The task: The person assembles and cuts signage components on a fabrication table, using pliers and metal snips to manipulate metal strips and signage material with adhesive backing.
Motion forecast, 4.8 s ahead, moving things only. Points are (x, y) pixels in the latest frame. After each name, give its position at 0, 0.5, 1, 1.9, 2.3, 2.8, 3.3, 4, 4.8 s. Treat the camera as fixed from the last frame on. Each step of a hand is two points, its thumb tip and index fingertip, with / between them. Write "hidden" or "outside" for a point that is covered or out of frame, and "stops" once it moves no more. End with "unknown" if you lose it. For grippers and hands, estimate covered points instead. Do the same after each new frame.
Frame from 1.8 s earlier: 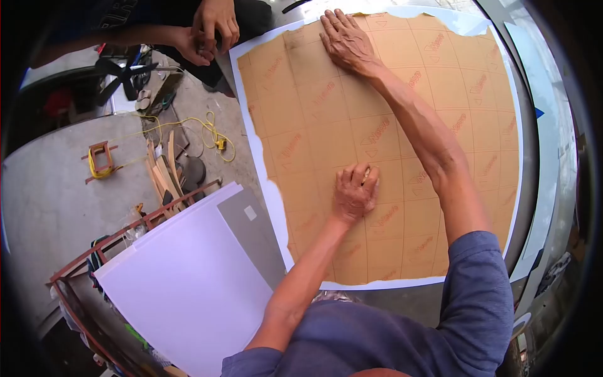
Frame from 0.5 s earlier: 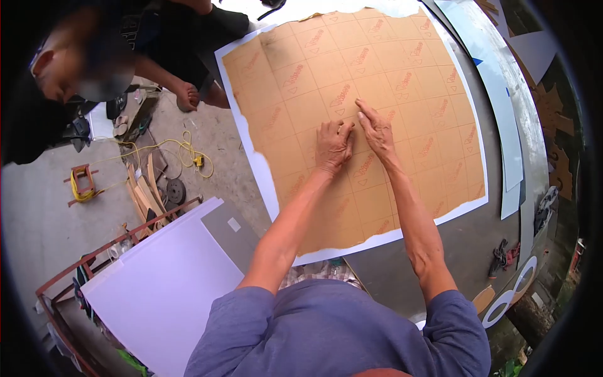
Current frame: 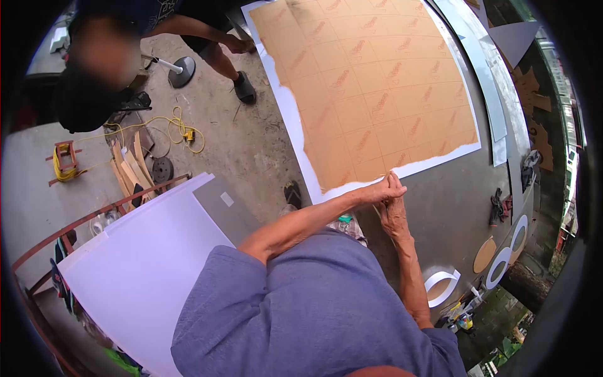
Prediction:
small scrap of backing paper: (388, 179) (306, 210) (271, 222) (277, 150) hidden hidden hidden hidden hidden
left hand: (406, 189)/(401, 185) (311, 212)/(318, 211) (271, 218)/(280, 225) (272, 248)/(258, 247) (269, 247)/(255, 245) (266, 244)/(252, 242) (253, 229)/(249, 224) (308, 172)/(311, 172) (416, 145)/(415, 126)
right hand: (384, 197)/(390, 175) (307, 219)/(304, 206) (276, 229)/(268, 217) (277, 143)/(275, 144) (293, 88)/(281, 93) (259, 225)/(261, 224) (306, 227)/(310, 221) (404, 228)/(399, 228) (452, 204)/(448, 202)

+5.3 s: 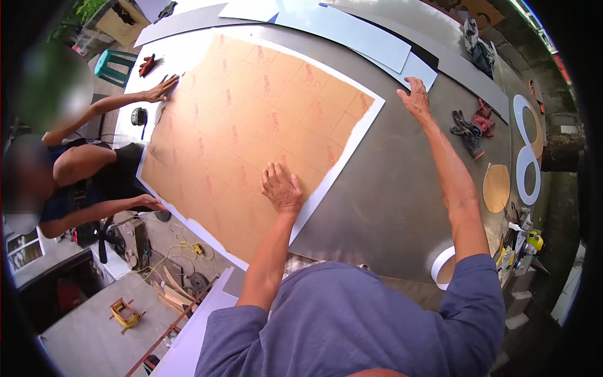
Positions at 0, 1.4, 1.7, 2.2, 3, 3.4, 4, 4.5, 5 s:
pale film-covered strip with blue tape: (363, 47) (325, 31) (322, 41) (320, 71) stops
pale film-covered strip: (325, 25) (280, 15) (288, 21) (94, 187) stops
black strip with grey back: (415, 51) (415, 51) (415, 51) (415, 51) (415, 51) (369, 55) (308, 148) (308, 177) (314, 189)
left hand: (294, 177)/(276, 165) (293, 177)/(275, 164) (293, 177)/(275, 164) (294, 177)/(276, 163) (293, 176)/(276, 162) (292, 176)/(276, 164) (288, 184)/(300, 175) (298, 202)/(299, 197) (295, 210)/(297, 206)
right hand: (399, 90)/(405, 78) (389, 72)/(385, 62) (353, 84)/(352, 77) (349, 84)/(351, 83) (428, 71)/(435, 79) (420, 99)/(420, 100) (358, 227)/(356, 222) (346, 246)/(349, 240) (352, 244)/(352, 233)

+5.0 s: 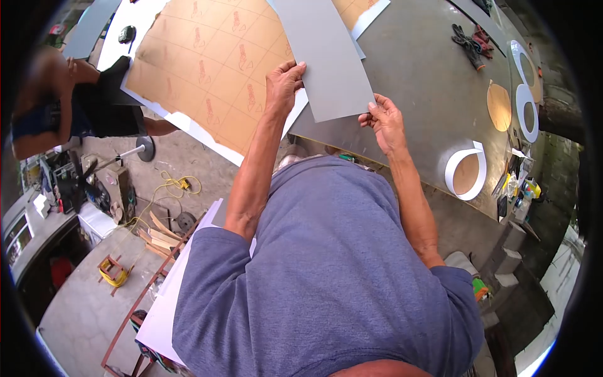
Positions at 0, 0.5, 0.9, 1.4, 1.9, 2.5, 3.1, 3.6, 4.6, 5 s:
pale film-covered strip with blue tape: (275, 8) (275, 8) (275, 8) (275, 8) (275, 8) (275, 8) (297, 8) (302, 25) (297, 41) (295, 41)
black strip with grey back: (325, 42) (341, 55) (342, 45) (358, 19) (374, 24) (395, 32) stops
left hand: (304, 63)/(305, 63) (326, 52)/(324, 47) (337, 58)/(337, 52) (392, 78)/(380, 76) (349, 77)/(341, 72) (312, 66)/(305, 62) (308, 66)/(308, 67) (299, 81)/(300, 84) (297, 79)/(307, 82) (298, 80)/(308, 84)
right hand: (371, 102)/(368, 95) (381, 113)/(375, 105) (385, 115)/(377, 108) (383, 139)/(381, 124) (405, 120)/(396, 119) (388, 78)/(388, 71) (350, 56)/(355, 45) (352, 72)/(353, 68) (316, 107)/(312, 100) (315, 106)/(313, 102)

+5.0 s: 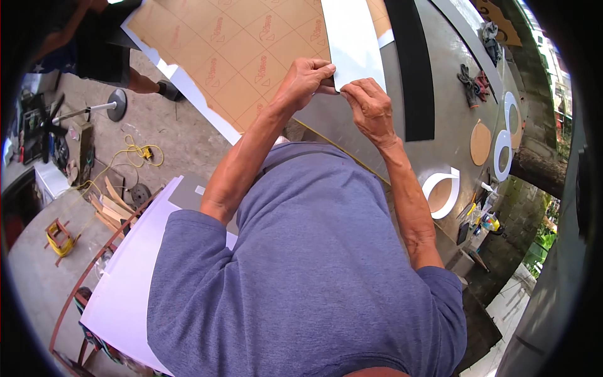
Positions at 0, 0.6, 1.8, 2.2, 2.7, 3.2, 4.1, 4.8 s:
pale film-covered strip with blue tape: (351, 28) (346, 28) (337, 28) (327, 20) (307, 16) (295, 20) (269, 28) (279, 31)
left hand: (334, 65)/(339, 72) (342, 101)/(340, 81) (318, 94)/(318, 100) (305, 95)/(303, 98) (276, 84)/(278, 89) (264, 89)/(258, 85) (221, 88)/(216, 86) (243, 100)/(240, 102)
right hand: (346, 94)/(346, 89) (344, 98)/(347, 95) (322, 99)/(327, 94) (320, 87)/(324, 89) (292, 96)/(309, 94) (273, 90)/(282, 88) (241, 93)/(267, 96) (259, 108)/(273, 106)

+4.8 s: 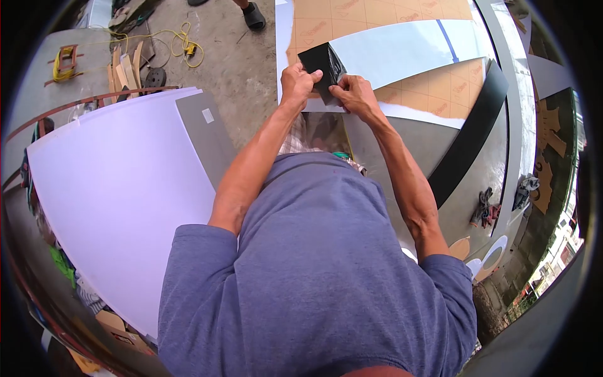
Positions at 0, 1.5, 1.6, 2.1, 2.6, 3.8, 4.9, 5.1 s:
pale film-covered strip with blue tape: (398, 51) (397, 36) (393, 35) (386, 37) (384, 36) (391, 35) (390, 42) (394, 42)
left hand: (321, 72)/(317, 71) (290, 26)/(282, 39) (287, 26)/(279, 40) (278, 23)/(269, 36) (275, 20)/(268, 34) (351, 39)/(359, 7) (339, 28)/(340, 2) (337, 60)/(336, 19)
right hand: (330, 88)/(340, 97) (311, 40)/(318, 44) (312, 40)/(319, 45) (343, 36)/(347, 43) (379, 36)/(383, 43) (401, 35)/(400, 31) (348, 42)/(355, 42) (360, 42)/(361, 43)

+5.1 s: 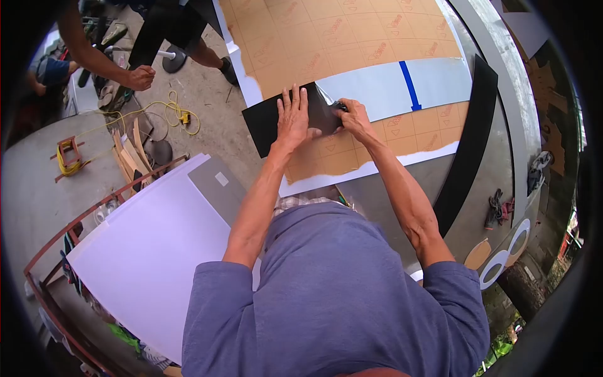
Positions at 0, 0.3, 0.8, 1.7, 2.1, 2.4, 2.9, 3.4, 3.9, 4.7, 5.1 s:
pale film-covered strip with blue tape: (367, 94) (367, 90) (369, 92) (367, 95) (362, 93) (362, 90) (366, 94) (376, 87) (376, 91) (373, 92) (381, 92)
right hand: (333, 108)/(335, 106) (354, 98)/(353, 101) (398, 83)/(396, 83) (398, 82)/(395, 75) (371, 92)/(366, 91) (370, 93)/(373, 89) (378, 87)/(376, 78) (373, 87)/(377, 89) (406, 78)/(407, 79) (454, 73)/(456, 72) (448, 77)/(448, 75)

